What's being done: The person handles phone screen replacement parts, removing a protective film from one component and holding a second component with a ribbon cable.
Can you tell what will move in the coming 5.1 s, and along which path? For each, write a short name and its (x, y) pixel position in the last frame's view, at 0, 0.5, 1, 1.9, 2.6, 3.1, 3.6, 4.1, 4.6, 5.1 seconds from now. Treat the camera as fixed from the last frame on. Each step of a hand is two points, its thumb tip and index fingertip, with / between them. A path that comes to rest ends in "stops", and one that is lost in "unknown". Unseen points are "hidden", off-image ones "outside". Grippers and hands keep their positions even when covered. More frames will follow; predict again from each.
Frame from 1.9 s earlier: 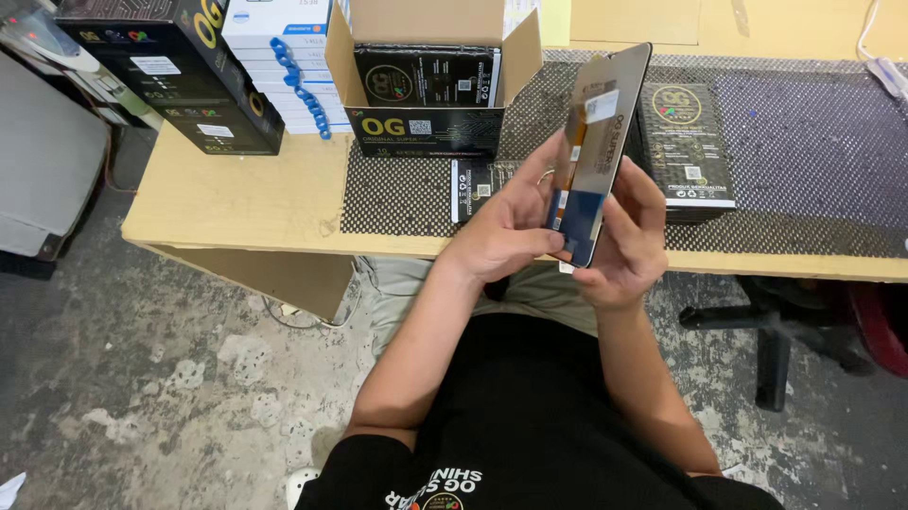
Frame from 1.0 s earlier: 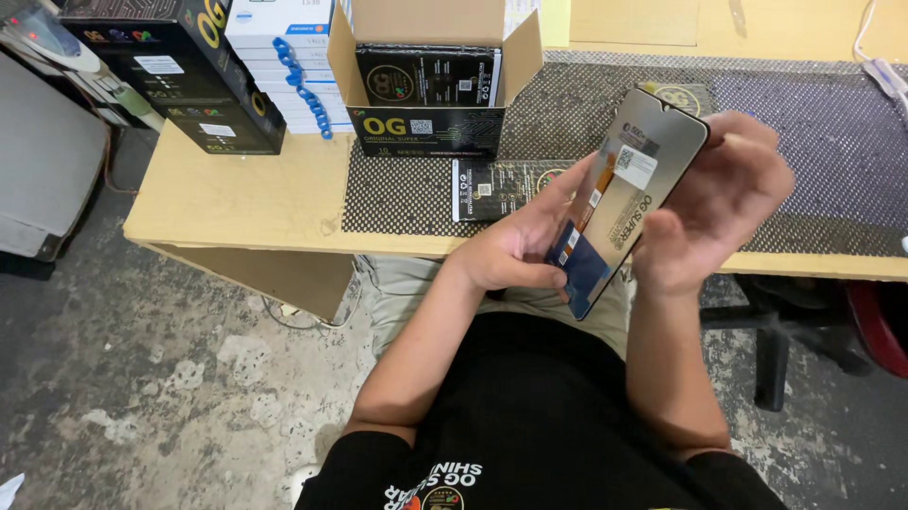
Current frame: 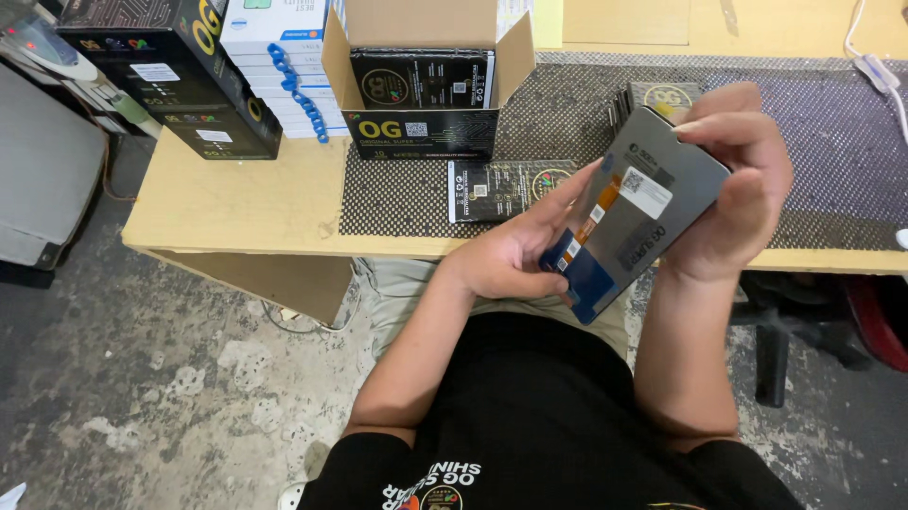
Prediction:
phone screen with orange ribbon cable: (634, 210) (647, 212) (615, 167) (637, 164) (643, 193) (640, 217) (580, 294) (565, 323) (602, 258) (571, 155)
left hand: (574, 285)/(600, 166) (580, 293)/(603, 164) (577, 260)/(563, 129) (615, 284)/(615, 174) (639, 328)/(644, 217) (632, 318)/(645, 258) (568, 310)/(544, 214) (548, 331)/(544, 301) (580, 299)/(573, 288) (577, 272)/(547, 164)
right hand: (752, 180)/(688, 146) (771, 192)/(741, 151) (660, 208)/(670, 170) (635, 169)/(629, 154) (658, 201)/(632, 183) (648, 255)/(628, 220) (565, 338)/(568, 310) (552, 366)/(542, 328) (587, 283)/(585, 260) (534, 160)/(575, 129)

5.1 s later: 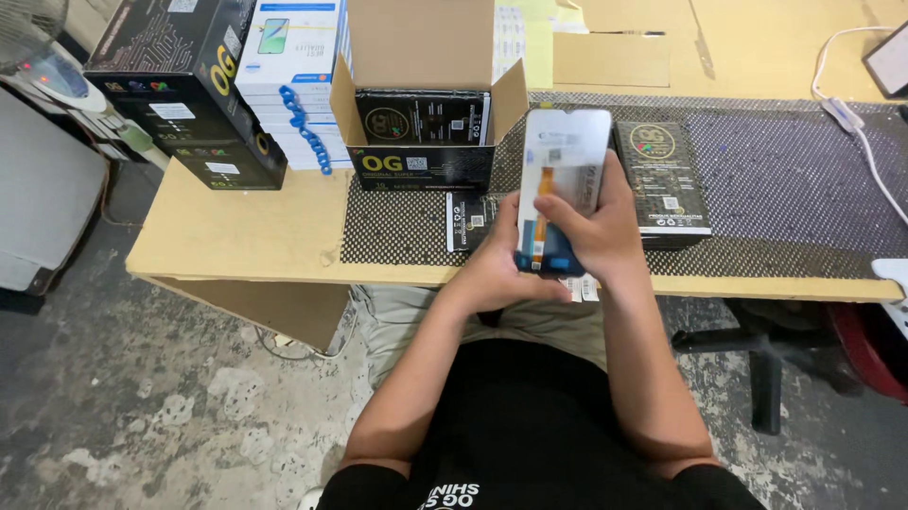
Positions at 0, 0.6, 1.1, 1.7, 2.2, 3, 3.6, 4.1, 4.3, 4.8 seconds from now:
phone screen with orange ribbon cable: (563, 191) (524, 185) (523, 193) (528, 198) (526, 201) (521, 200) (523, 204) stops
small white barcode sticker: hidden (590, 286) (590, 286) (640, 265) (524, 208) (513, 199) (510, 203) (512, 205) stops
left hand: (571, 301)/(540, 199) (548, 284)/(505, 191) (541, 291)/(502, 198) (539, 297)/(505, 204) (545, 296)/(512, 207) (538, 289)/(498, 201) (532, 296)/(498, 215) (542, 294)/(508, 212) (536, 292)/(506, 211) (536, 287)/(504, 208)
right hand: (529, 196)/(566, 167) (619, 274)/(616, 313) (612, 296)/(599, 304) (642, 275)/(635, 275) (512, 205)/(542, 207) (499, 198)/(529, 200) (523, 190)/(584, 178) (518, 204)/(553, 136) (545, 197)/(559, 132) (536, 206)/(578, 147)

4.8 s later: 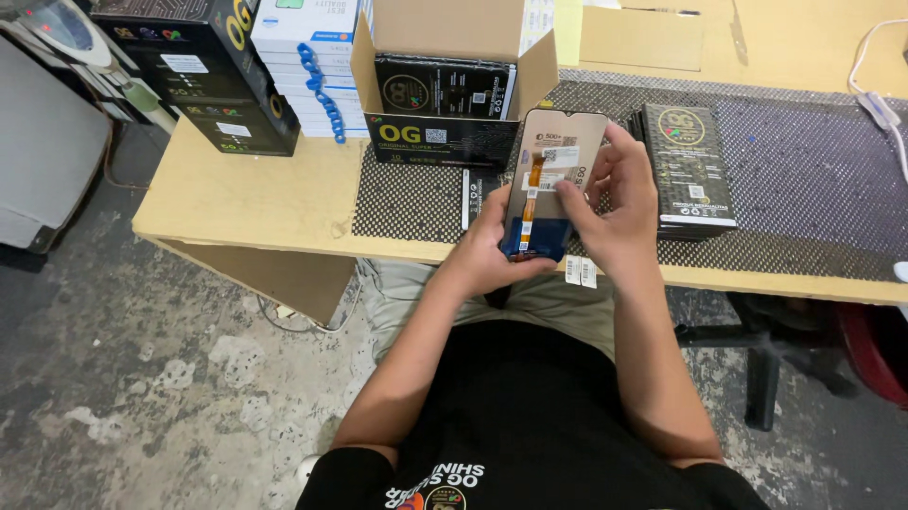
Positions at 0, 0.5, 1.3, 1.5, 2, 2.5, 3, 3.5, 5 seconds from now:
phone screen with orange ribbon cable: (553, 186) (581, 165) (745, 197) (743, 199) (690, 202) (684, 206) (691, 208) (728, 208) hidden
black OG packaging sleeve: (484, 198) (484, 198) (535, 197) (525, 205) (511, 203) (511, 203) (511, 207) (517, 232) (570, 265)
left hand: (554, 269)/(526, 187) (568, 221)/(560, 170) (559, 244)/(554, 174) (547, 244)/(542, 189) (596, 246)/(594, 195) (568, 216)/(578, 203) (545, 238)/(536, 170) (549, 275)/(547, 186) (582, 320)/(569, 212)
right hand: (561, 185)/(611, 124) (562, 242)/(600, 170) (726, 226)/(734, 214) (726, 232)/(743, 211) (679, 231)/(690, 208) (661, 240)/(675, 218) (678, 235)/(690, 222) (709, 240)/(723, 219) (609, 338)/(654, 237)

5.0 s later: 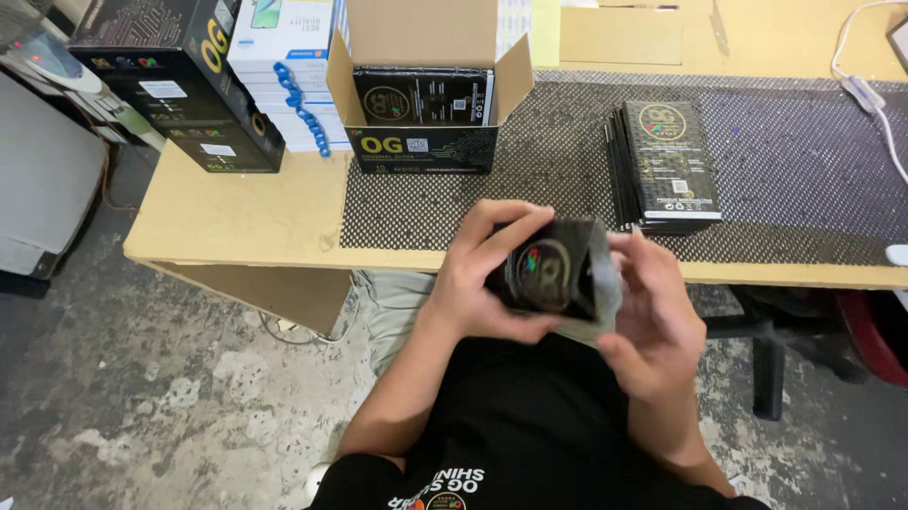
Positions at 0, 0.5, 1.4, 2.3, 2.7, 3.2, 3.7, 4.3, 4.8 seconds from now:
black OG packaging sleeve: (546, 269) (523, 341) (694, 141) (669, 159) stops
black OG packaging sleeve: (423, 98) (423, 98) (423, 98) (423, 98) (423, 98) (423, 98) (423, 98) (406, 95) (405, 87)
left hand: (566, 323)/(546, 215) (502, 376)/(513, 264) (668, 220)/(645, 137) (644, 231)/(645, 162) (632, 241)/(640, 161) (626, 250)/(622, 149) (497, 206)/(496, 178) (474, 186)/(461, 161) (470, 185)/(458, 160)
right hand: (593, 339)/(633, 236) (535, 378)/(562, 297) (708, 181)/(742, 142) (700, 176)/(707, 152) (693, 186)/(698, 159) (722, 193)/(742, 166) (464, 122)/(453, 104) (422, 98)/(418, 71) (419, 67)/(414, 69)

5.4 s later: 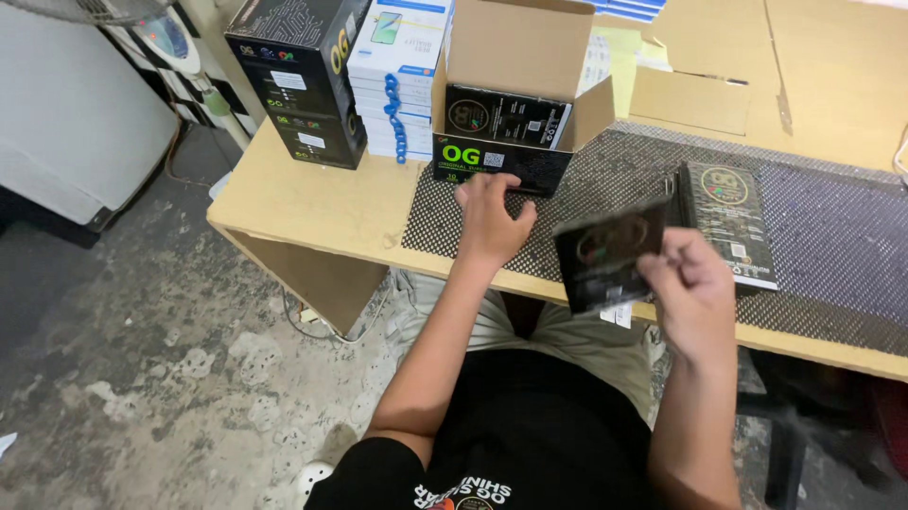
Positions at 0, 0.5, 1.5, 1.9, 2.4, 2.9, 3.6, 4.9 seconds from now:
black OG packaging sleeve: (613, 258) (618, 274) (634, 235) (632, 251) (620, 243) (625, 265) (529, 227) (535, 227)
black phone screen: hidden hidden hidden hidden hidden hidden (726, 253) (651, 257)
clear printed protective film: hidden hidden hidden hidden hidden hidden (726, 253) (655, 255)
left hand: (530, 207)/(517, 185) (517, 203)/(500, 181) (579, 263)/(585, 218) (574, 246)/(595, 215) (589, 293)/(597, 202) (581, 289)/(624, 223) (530, 267)/(539, 204) (615, 340)/(624, 336)
right hand: (641, 255)/(637, 245) (648, 275)/(654, 253) (649, 253)/(666, 234) (693, 251)/(723, 237) (710, 247)/(697, 247) (672, 284)/(652, 262) (806, 274)/(777, 262) (689, 231)/(698, 230)

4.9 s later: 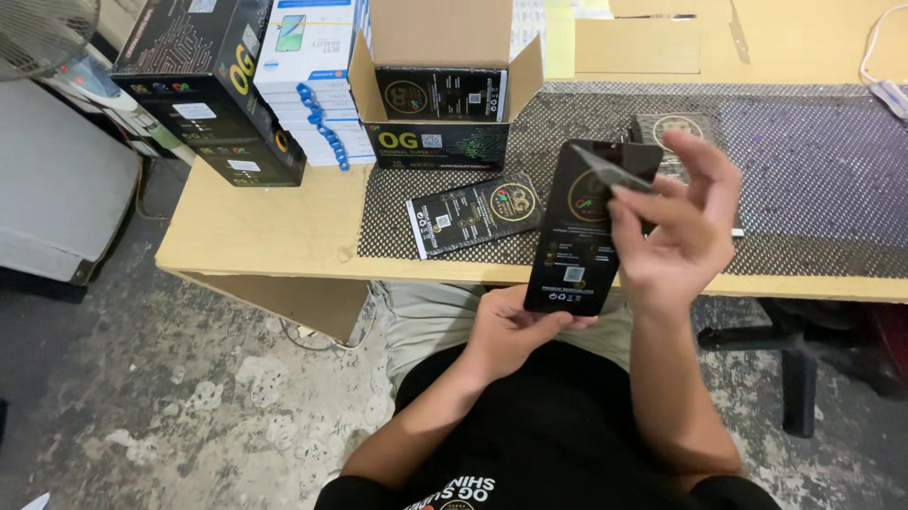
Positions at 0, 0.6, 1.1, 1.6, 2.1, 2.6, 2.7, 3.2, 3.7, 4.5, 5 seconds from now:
black phone screen: (589, 227) (573, 217) (574, 210) (552, 198) (566, 263) (572, 279) (576, 280) (577, 280) (579, 284) (592, 297) (596, 299)
clear printed protective film: (592, 224) (564, 251) (565, 311) (551, 372) (597, 340) (587, 307) (594, 323) (597, 335) (604, 339) (608, 341) (613, 372)
left hand: (573, 315)/(581, 309) (569, 313)/(565, 299) (560, 310)/(557, 300) (541, 306)/(527, 312) (508, 328)/(512, 318) (505, 337)/(521, 294) (505, 327)/(511, 295) (488, 310)/(482, 261) (487, 317)/(480, 259) (488, 333)/(482, 271) (483, 333)/(481, 270)
right hand: (615, 196)/(622, 193) (577, 287)/(583, 281) (585, 367)/(581, 362) (600, 442)/(595, 441) (695, 327)/(692, 322) (686, 317)/(685, 314) (689, 319)/(690, 313) (686, 335)/(676, 336) (686, 339)/(684, 335) (687, 352)/(697, 344) (708, 356)/(703, 352)

